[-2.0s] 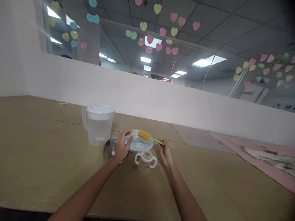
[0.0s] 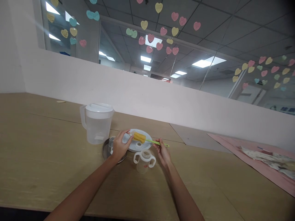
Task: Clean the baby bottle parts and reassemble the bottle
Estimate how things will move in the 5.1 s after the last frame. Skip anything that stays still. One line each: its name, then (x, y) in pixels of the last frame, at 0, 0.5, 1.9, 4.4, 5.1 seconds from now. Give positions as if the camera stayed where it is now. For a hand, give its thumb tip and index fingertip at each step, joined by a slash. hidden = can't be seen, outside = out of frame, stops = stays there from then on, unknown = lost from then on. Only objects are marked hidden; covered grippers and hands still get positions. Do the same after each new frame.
left hand: (132, 136)/(131, 132) (132, 137)/(132, 133) (129, 135)/(132, 132) (132, 137)/(133, 139) (131, 136)/(132, 136)

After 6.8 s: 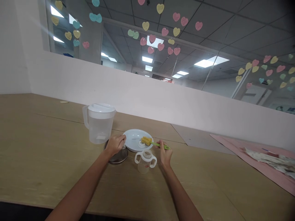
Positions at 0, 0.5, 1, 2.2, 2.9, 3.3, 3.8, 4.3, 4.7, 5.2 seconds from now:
yellow sponge brush with green handle: (153, 144) (153, 144) (153, 143) (153, 144) (153, 144) (152, 144) (147, 146) (148, 145) (145, 146) (148, 145)
white screw collar ring: (142, 144) (142, 144) (142, 144) (142, 144) (142, 144) (142, 144) (130, 143) (130, 144) (130, 145) (133, 145)
left hand: (123, 140)/(124, 143) (123, 143)/(124, 147) (123, 144)/(127, 146) (123, 144)/(124, 148) (124, 145)/(123, 149) (128, 143)/(127, 146) (132, 144)/(132, 142) (132, 144)/(131, 145) stops

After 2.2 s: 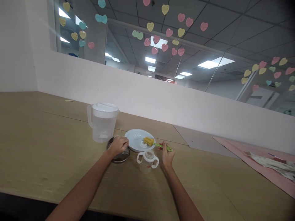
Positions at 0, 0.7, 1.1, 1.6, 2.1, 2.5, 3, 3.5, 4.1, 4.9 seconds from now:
yellow sponge brush with green handle: (155, 144) (155, 144) (155, 144) (149, 146) (151, 145) (148, 146) (151, 145) (147, 146) (150, 142) (154, 141)
white screw collar ring: (144, 144) (144, 144) (144, 144) (133, 143) (133, 144) (132, 144) (136, 145) (133, 143) (137, 138) (138, 138)
left hand: (126, 143)/(127, 148) (127, 144)/(125, 148) (131, 143)/(130, 146) (135, 143)/(134, 141) (135, 143)/(133, 145) (135, 143)/(133, 146) (136, 144)/(134, 146) (136, 144)/(136, 141) (136, 141)/(140, 135) (138, 141)/(139, 134)

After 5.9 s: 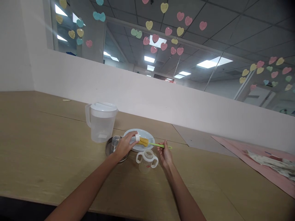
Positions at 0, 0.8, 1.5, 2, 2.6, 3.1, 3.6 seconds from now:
yellow sponge brush with green handle: (151, 144) (151, 145) (154, 139) (152, 144) (153, 138) (149, 144) (151, 144)
white screw collar ring: (137, 138) (135, 134) (140, 137) (137, 134) (138, 137) (136, 134) (133, 133)

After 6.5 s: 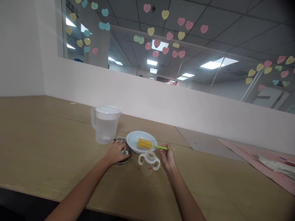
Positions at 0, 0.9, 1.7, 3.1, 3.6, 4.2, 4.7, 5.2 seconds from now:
yellow sponge brush with green handle: (153, 146) hidden (145, 131) (161, 141) (159, 148) stops
baby bottle with white handles: (149, 163) (150, 164) (127, 144) (139, 155) (148, 162) stops
thin wire straw brush: (136, 142) (136, 142) (136, 142) (136, 142) (136, 142) (147, 136) (145, 137) (142, 140)
left hand: (129, 155)/(124, 152) (153, 170)/(150, 152) (134, 145)/(127, 135) (141, 159)/(136, 143) (149, 164)/(147, 145) (128, 138)/(127, 139) (121, 144)/(121, 147) (121, 146)/(122, 146)

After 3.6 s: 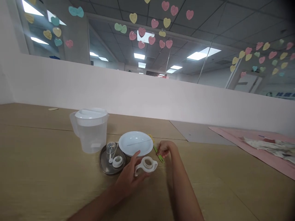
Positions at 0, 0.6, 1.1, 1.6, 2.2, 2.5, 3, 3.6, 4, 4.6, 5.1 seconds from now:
clear nipple with straw: (115, 151) (113, 148) (112, 146) (111, 148) (112, 142) (117, 142) (131, 125) (134, 132) stops
thin wire straw brush: (140, 142) (141, 140) (139, 141) (136, 145) (132, 137) (127, 135) (142, 120) (132, 124) (135, 123) (136, 122) (138, 122)
left hand: (146, 173)/(142, 151) (119, 145)/(119, 145) (113, 152)/(113, 154) (112, 154)/(114, 153) (109, 147)/(110, 148) (113, 141)/(114, 144) (132, 128)/(132, 133) (134, 135)/(135, 136) (139, 133)/(140, 135) stops
right hand: (158, 156)/(159, 155) (151, 138)/(156, 142) (150, 138)/(153, 141) (148, 141)/(152, 143) (145, 139)/(144, 139) (137, 131)/(137, 133) (149, 116)/(146, 121) (139, 117)/(138, 122) (146, 116)/(144, 122) (149, 115)/(147, 123) (151, 115)/(148, 121)

